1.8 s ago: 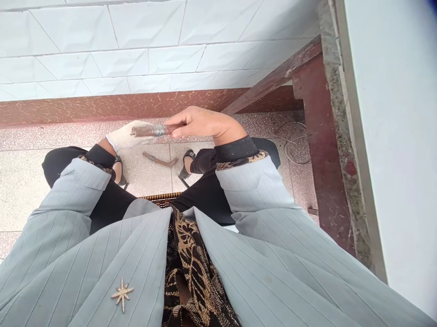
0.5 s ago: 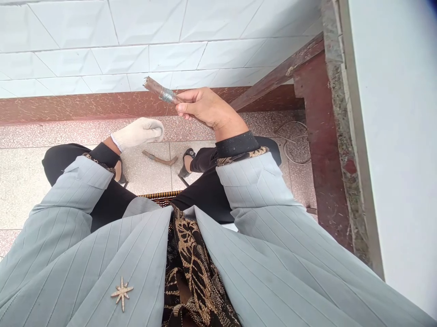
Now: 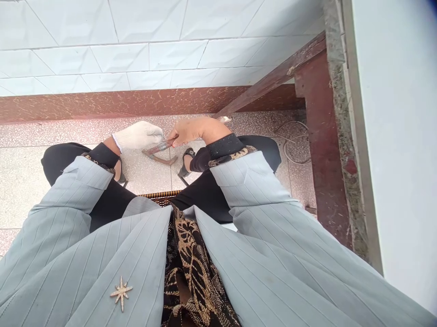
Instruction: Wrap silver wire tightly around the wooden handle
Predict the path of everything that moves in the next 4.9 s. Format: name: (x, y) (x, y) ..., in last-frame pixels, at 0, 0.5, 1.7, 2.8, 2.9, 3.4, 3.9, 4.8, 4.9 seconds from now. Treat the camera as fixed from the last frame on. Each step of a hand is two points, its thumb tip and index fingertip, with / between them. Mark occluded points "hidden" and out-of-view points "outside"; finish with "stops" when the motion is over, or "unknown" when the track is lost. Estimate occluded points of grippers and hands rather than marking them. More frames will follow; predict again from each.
wooden handle wrapped with wire: (168, 144) (167, 133) hidden (179, 82) (181, 87) (169, 137) (167, 98) (159, 128) (161, 109)
coil of silver wire: (159, 139) (154, 127) (157, 131) (157, 130) (158, 130) (152, 123) (155, 125) (154, 145) (153, 146)
left hand: (158, 139)/(154, 144) (156, 132)/(155, 136) (161, 132)/(157, 138) (161, 129)/(159, 138) (161, 130)/(159, 139) (150, 124)/(151, 131) (155, 127)/(155, 132) unknown

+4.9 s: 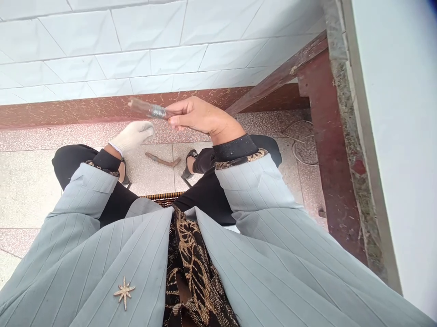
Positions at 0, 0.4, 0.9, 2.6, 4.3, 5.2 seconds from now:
wooden handle wrapped with wire: (163, 113) (171, 129) (158, 141) hidden (181, 108) (160, 145)
coil of silver wire: (156, 149) (155, 157) (147, 152) (156, 157) (155, 155) (141, 139)
right hand: (164, 127)/(163, 128) (173, 135)/(173, 137) (162, 148)/(163, 150) unknown

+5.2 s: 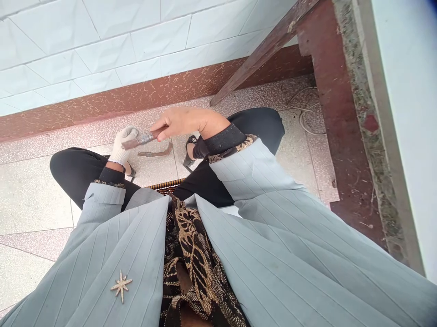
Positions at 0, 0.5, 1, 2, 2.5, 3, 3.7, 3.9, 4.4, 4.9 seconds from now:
wooden handle wrapped with wire: (152, 135) (165, 135) (152, 93) (151, 137) (165, 124) (149, 122) (166, 149) (155, 144) (165, 118) hidden
coil of silver wire: (134, 133) (150, 145) (143, 137) (127, 129) (154, 149) (140, 137) (148, 145) (142, 139) (146, 142) hidden
short curved wooden stick: (156, 154) (156, 154) (156, 154) (148, 158) (147, 162) (147, 162) (147, 162) (147, 162) (149, 157) hidden
left hand: (138, 131)/(137, 137) (152, 145)/(152, 150) (148, 135)/(150, 141) (129, 127)/(131, 134) (155, 149)/(154, 154) (143, 135)/(145, 142) (150, 145)/(150, 150) (145, 137)/(143, 143) (149, 142)/(151, 148) unknown
right hand: (161, 138)/(158, 142) (170, 136)/(169, 135) (153, 107)/(155, 108) (157, 141)/(152, 144) (165, 130)/(169, 126) (155, 130)/(150, 131) (175, 148)/(174, 151) (165, 143)/(164, 148) (169, 123)/(167, 123) unknown

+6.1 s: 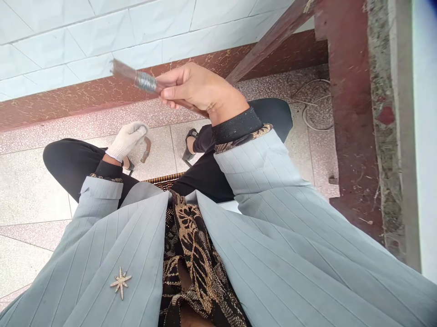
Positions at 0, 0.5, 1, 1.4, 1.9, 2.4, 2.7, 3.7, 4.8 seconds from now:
wooden handle wrapped with wire: (153, 84) (166, 137) (151, 125) (165, 98) (160, 143) (152, 89) (165, 138) (164, 122) (166, 142)
short curved wooden stick: (147, 148) (147, 140) (147, 146) (148, 149) (139, 147) (142, 147) (145, 148) (145, 151) (151, 159)
left hand: (146, 130)/(147, 137) (141, 129)/(145, 133) (143, 127)/(143, 134) (151, 137)/(152, 143) (137, 127)/(141, 130) unknown
right hand: (158, 101)/(148, 102) (175, 135)/(174, 138) (154, 122)/(154, 121) (170, 105)/(170, 108) (170, 143)/(170, 147) (155, 100)/(154, 106) (172, 136)/(171, 139) (169, 125)/(169, 124) (175, 138)/(173, 140)

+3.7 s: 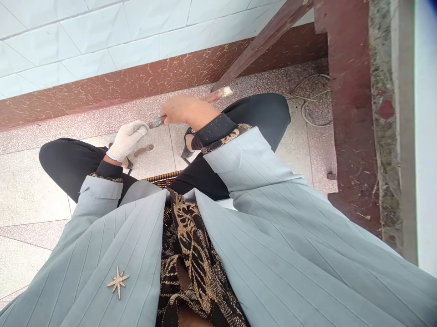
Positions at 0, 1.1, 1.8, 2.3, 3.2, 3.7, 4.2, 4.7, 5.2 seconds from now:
wooden handle wrapped with wire: (163, 120) (165, 140) (154, 103) (147, 102) (154, 135) (161, 106) (148, 100) (164, 118) (154, 130)
coil of silver wire: (142, 130) (133, 124) (149, 135) (143, 130) (132, 122) (143, 133) (138, 125) (150, 139) (136, 124)
short curved wooden stick: (143, 150) (148, 157) (148, 151) (147, 151) (145, 151) (142, 153) (142, 149) (146, 149) (142, 150)
left hand: (144, 130)/(147, 135) (136, 121)/(138, 129) (150, 136)/(151, 141) unknown
right hand: (167, 122)/(167, 122) (174, 136)/(171, 138) (159, 109)/(159, 113) (152, 113)/(150, 115) (162, 135)/(157, 140) (165, 112)/(165, 114) (154, 110)/(153, 114) (169, 121)/(169, 121) (164, 130)/(164, 136)

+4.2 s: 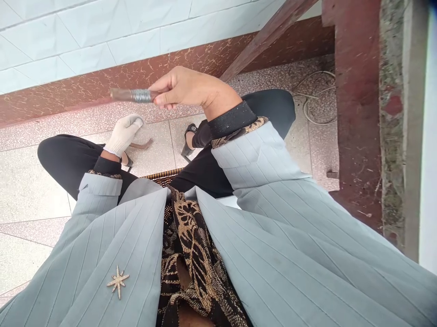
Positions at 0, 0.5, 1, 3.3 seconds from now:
wooden handle wrapped with wire: (148, 95) (165, 115) (155, 127) (159, 93)
coil of silver wire: (138, 122) (150, 137) (136, 121) (148, 135)
short curved wooden stick: (142, 146) (146, 147) (142, 147) (150, 150)
left hand: (139, 123)/(142, 128) (153, 136)/(153, 142) (138, 121)/(139, 126) (150, 136)/(151, 142)
right hand: (154, 107)/(153, 110) (170, 118)/(170, 118) (165, 127)/(164, 133) (163, 101)/(161, 105)

